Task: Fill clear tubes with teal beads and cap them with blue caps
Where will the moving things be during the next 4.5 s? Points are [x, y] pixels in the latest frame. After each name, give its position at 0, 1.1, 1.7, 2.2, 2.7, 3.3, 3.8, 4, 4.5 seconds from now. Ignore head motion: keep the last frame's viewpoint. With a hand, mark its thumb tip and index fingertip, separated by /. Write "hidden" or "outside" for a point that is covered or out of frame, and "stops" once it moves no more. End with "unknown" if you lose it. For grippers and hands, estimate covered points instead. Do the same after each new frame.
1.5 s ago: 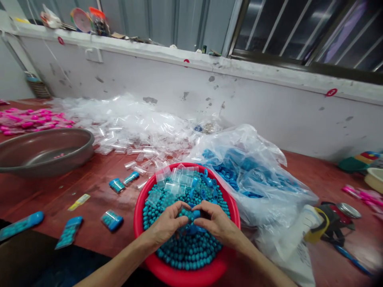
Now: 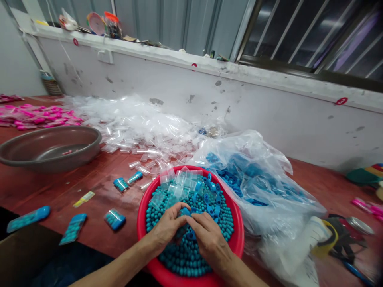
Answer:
clear tube filled with teal beads: [183, 222] [185, 224] [184, 219] [184, 211] [139, 205] [87, 216] stops
blue tube cap: [186, 212] [186, 209] [188, 205] [185, 197] [146, 195] [85, 209] stops
clear plastic tube: hidden hidden hidden hidden [171, 234] [171, 232] [173, 246] [175, 242] [180, 230]
left hand: [194, 214]/[191, 211] [191, 217]/[195, 206] [189, 209]/[190, 198] [192, 203]/[192, 193] [148, 200]/[150, 188] [127, 230]/[138, 217] [121, 210]/[127, 206] [134, 200]/[139, 196] [180, 236]/[190, 227]
right hand: [197, 227]/[184, 217] [178, 234]/[186, 206] [180, 244]/[195, 198] [180, 222]/[186, 189] [183, 227]/[181, 205] [176, 240]/[170, 234] [177, 256]/[172, 235] [183, 230]/[180, 219] [185, 239]/[182, 231]

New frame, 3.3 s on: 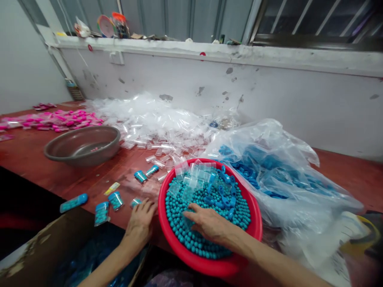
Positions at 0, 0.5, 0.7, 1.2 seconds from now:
clear plastic tube: [189, 218] [191, 230] [193, 227] [197, 217]
left hand: [149, 215]/[158, 205] [143, 198]/[148, 195] [154, 189]/[158, 186] [197, 222]/[207, 214]
right hand: [194, 226]/[187, 220] [195, 239]/[190, 221] [200, 218]/[196, 208] [202, 225]/[198, 218]

